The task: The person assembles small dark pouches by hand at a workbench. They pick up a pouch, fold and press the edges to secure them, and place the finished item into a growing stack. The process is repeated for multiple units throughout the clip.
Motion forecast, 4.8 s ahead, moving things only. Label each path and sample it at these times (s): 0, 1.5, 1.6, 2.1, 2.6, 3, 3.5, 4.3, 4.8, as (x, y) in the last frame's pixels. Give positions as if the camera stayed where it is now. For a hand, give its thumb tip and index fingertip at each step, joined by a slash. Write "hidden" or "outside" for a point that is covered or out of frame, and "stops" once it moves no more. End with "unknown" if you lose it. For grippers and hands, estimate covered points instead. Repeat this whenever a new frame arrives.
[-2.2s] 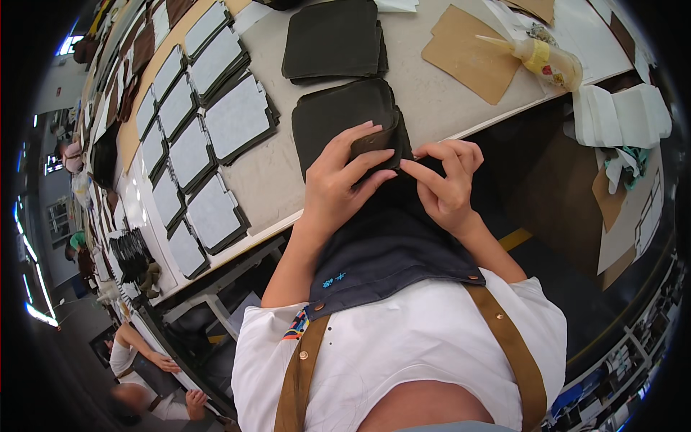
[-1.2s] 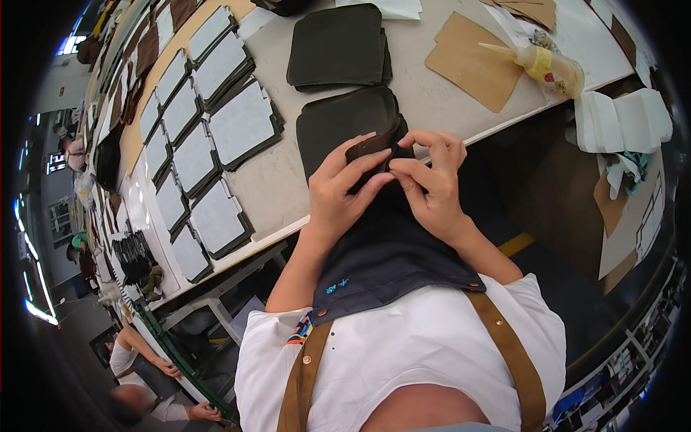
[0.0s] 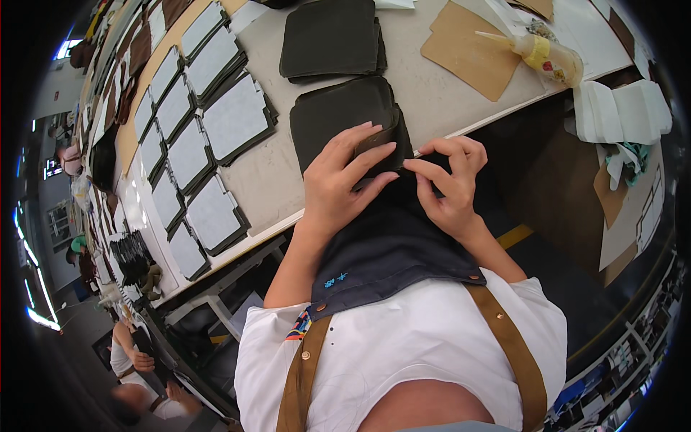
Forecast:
left hand: (385, 171)/(390, 145) (362, 149)/(363, 147) (364, 149)/(365, 146) (369, 152)/(366, 143) (379, 162)/(380, 143) (364, 151)/(371, 136) (371, 156)/(378, 137) (366, 160)/(381, 146) (372, 158)/(384, 146)
right hand: (420, 174)/(412, 166) (394, 165)/(400, 155) (393, 165)/(400, 155) (393, 158)/(397, 152) (394, 161)/(397, 153) (394, 160)/(398, 154) (394, 157)/(395, 154) (421, 174)/(419, 169) (408, 167)/(416, 161)

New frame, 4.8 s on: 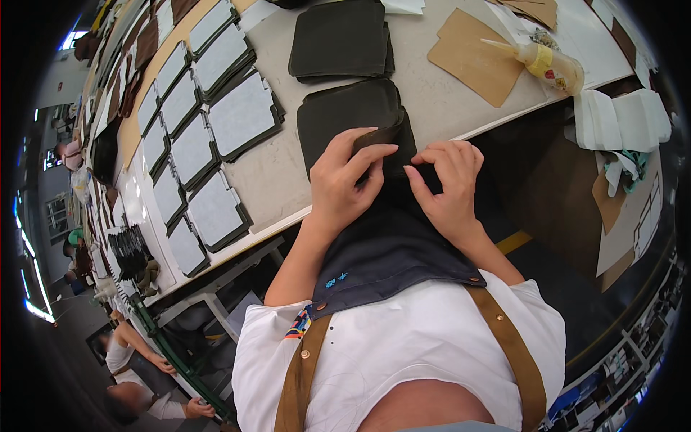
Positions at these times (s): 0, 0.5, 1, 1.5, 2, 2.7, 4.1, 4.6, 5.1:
left hand: (377, 159)/(389, 147) (385, 165)/(391, 150) (382, 158)/(376, 148) (374, 165)/(395, 148) (390, 170)/(396, 154) (371, 158)/(390, 148) (387, 159)/(382, 152) (375, 160)/(393, 137) (372, 163)/(395, 151)
right hand: (411, 170)/(420, 163) (408, 164)/(413, 157) (407, 163)/(402, 150) (430, 175)/(420, 167) (423, 178)/(414, 167) (410, 164)/(411, 157) (405, 163)/(405, 156) (419, 162)/(414, 154) (413, 173)/(410, 172)

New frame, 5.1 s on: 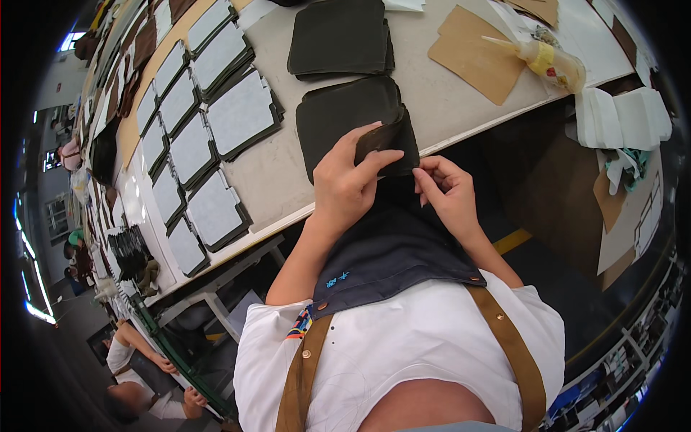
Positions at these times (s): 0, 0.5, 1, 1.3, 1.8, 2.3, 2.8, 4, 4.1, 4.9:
left hand: (373, 161)/(395, 149) (391, 164)/(397, 144) (391, 165)/(388, 155) (383, 159)/(388, 145) (372, 166)/(394, 152) (385, 152)/(402, 134) (393, 154)/(399, 138) (377, 148)/(390, 141) (381, 150)/(390, 144) (382, 147)/(380, 143)
right hand: (414, 171)/(411, 170) (407, 170)/(410, 174) (407, 169)/(405, 173) (428, 159)/(419, 162) (419, 166)/(413, 169) (416, 164)/(412, 165) (410, 156)/(403, 152) (401, 153)/(399, 154) stops

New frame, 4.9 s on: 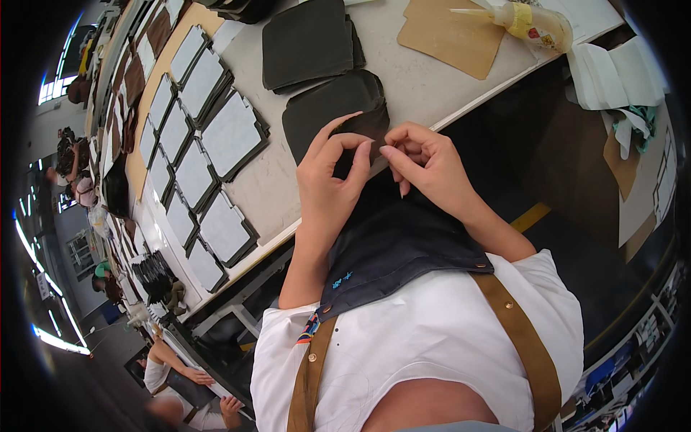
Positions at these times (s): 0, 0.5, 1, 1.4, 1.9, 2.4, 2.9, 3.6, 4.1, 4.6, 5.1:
stack of dark rounded leather pieces: (333, 111) (333, 110) (333, 110) (333, 110) (333, 111) (333, 110) (334, 111) (334, 110) (334, 110) (333, 111) (338, 128)
left hand: (366, 146)/(363, 142) (358, 145)/(357, 135) (373, 154)/(377, 136) (363, 145)/(370, 131) (373, 150)/(372, 134) (368, 147)/(375, 133) (378, 150)/(375, 138) (361, 140)/(362, 135) (363, 139)/(362, 134) (364, 139)/(359, 129) (399, 166)/(396, 114)
right hand: (384, 150)/(384, 153) (390, 145)/(386, 153) (390, 143)/(383, 154) (390, 143)/(385, 155) (388, 143)/(383, 155) (389, 142)/(382, 156) (388, 142)/(382, 154) (395, 145)/(390, 156) (387, 153)/(387, 152) (394, 150)/(388, 148) (426, 136)/(414, 135)

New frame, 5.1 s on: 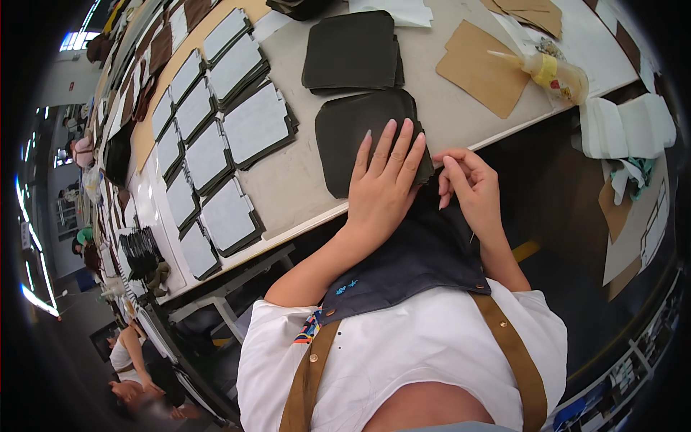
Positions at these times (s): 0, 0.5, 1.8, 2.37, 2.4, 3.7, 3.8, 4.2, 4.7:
stack of dark rounded leather pieces: (365, 138) (379, 150) stops
left hand: (412, 185)/(422, 136) (415, 173)/(412, 130) (385, 124)/(362, 78) (400, 118)/(372, 64) (401, 118)/(373, 62) outside outside outside outside
right hand: (445, 160)/(434, 158) (459, 146)/(448, 142) (388, 163)/(390, 105) (441, 123)/(440, 87) (439, 123)/(439, 87) (433, 134)/(425, 115) stops

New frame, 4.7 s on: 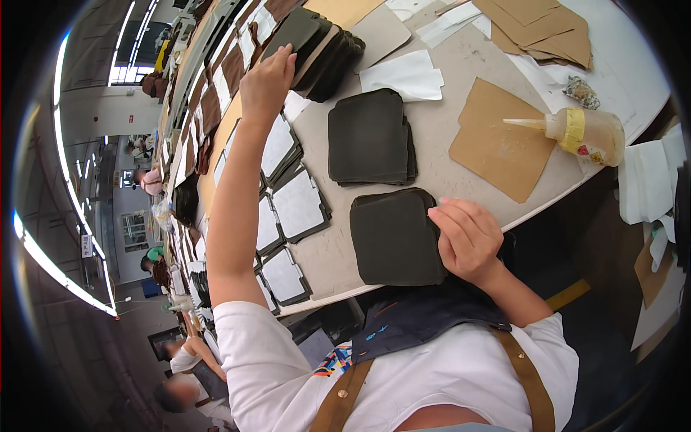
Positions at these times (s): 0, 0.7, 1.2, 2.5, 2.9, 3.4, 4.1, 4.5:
bunch of dark tabbed leather pieces: (295, 37) (295, 36) (295, 36) (423, 202) (413, 233) (437, 225) (427, 227) (426, 232)
left hand: (294, 58)/(288, 50) (290, 57)/(292, 40) (296, 52)/(301, 35) (380, 188)/(387, 163) (405, 192)/(417, 162) (457, 251)/(452, 244) (462, 253)/(446, 238) (438, 238)/(436, 215)
right hand: (446, 224)/(435, 210) (446, 225)/(436, 210) (446, 225)/(436, 210) (460, 229)/(458, 194) (466, 254)/(453, 235) (498, 242)/(479, 248) (470, 248)/(466, 247) (469, 248)/(461, 247)

